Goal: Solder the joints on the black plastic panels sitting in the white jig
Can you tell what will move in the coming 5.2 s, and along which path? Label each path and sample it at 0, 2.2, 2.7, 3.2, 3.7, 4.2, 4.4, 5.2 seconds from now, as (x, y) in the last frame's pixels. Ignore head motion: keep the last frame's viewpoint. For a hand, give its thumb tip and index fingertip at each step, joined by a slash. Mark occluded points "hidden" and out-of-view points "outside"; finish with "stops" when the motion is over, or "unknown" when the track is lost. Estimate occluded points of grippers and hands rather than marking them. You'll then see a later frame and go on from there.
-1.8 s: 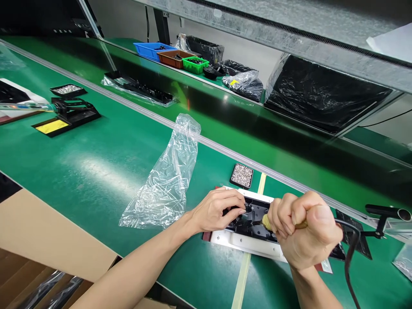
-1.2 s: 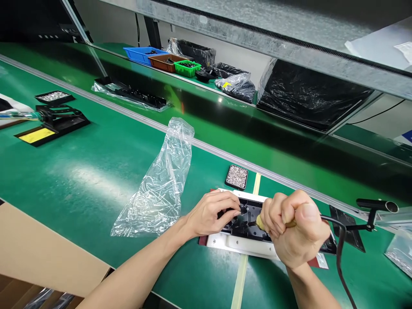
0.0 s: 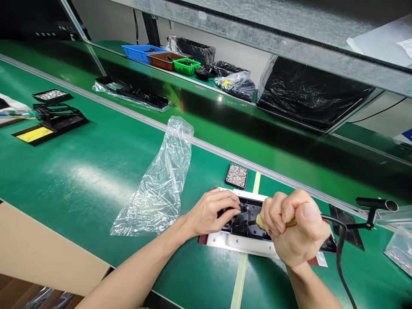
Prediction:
yellow-handled soldering iron: (276, 222) hidden hidden (258, 216) (279, 220) (279, 220) (274, 220) (270, 220)

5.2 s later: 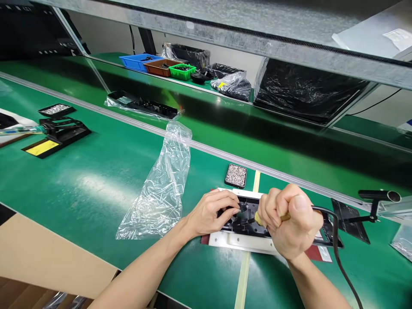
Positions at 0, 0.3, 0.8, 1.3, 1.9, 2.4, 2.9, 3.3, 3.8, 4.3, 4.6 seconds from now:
right hand: (290, 191)/(283, 218) (292, 191)/(285, 217) (292, 191)/(285, 217) (295, 190)/(287, 218) (291, 193)/(284, 219) (291, 194)/(282, 219) (290, 193)/(282, 220) (290, 194)/(281, 221) (291, 193)/(284, 221) (291, 194)/(282, 221) (282, 194)/(273, 221)

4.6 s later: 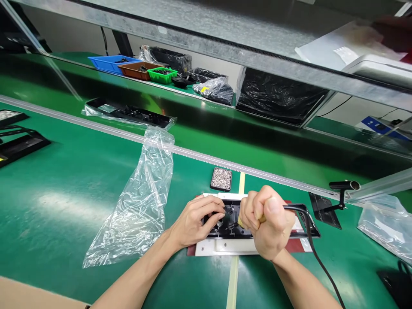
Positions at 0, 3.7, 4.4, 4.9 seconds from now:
yellow-handled soldering iron: (252, 220) hidden (263, 216) (263, 214)
left hand: (223, 213)/(226, 215) (221, 210)/(223, 205) (230, 211)/(232, 213) (231, 209)/(233, 211)

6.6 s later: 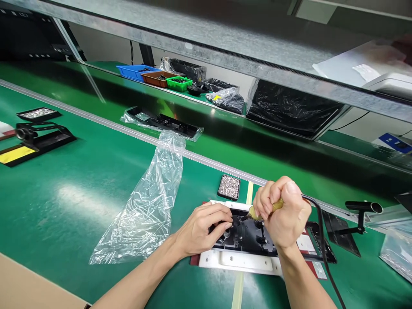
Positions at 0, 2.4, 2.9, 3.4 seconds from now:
left hand: (229, 222)/(233, 224) (220, 197)/(225, 193) (223, 196)/(230, 187) (208, 218)/(211, 217)

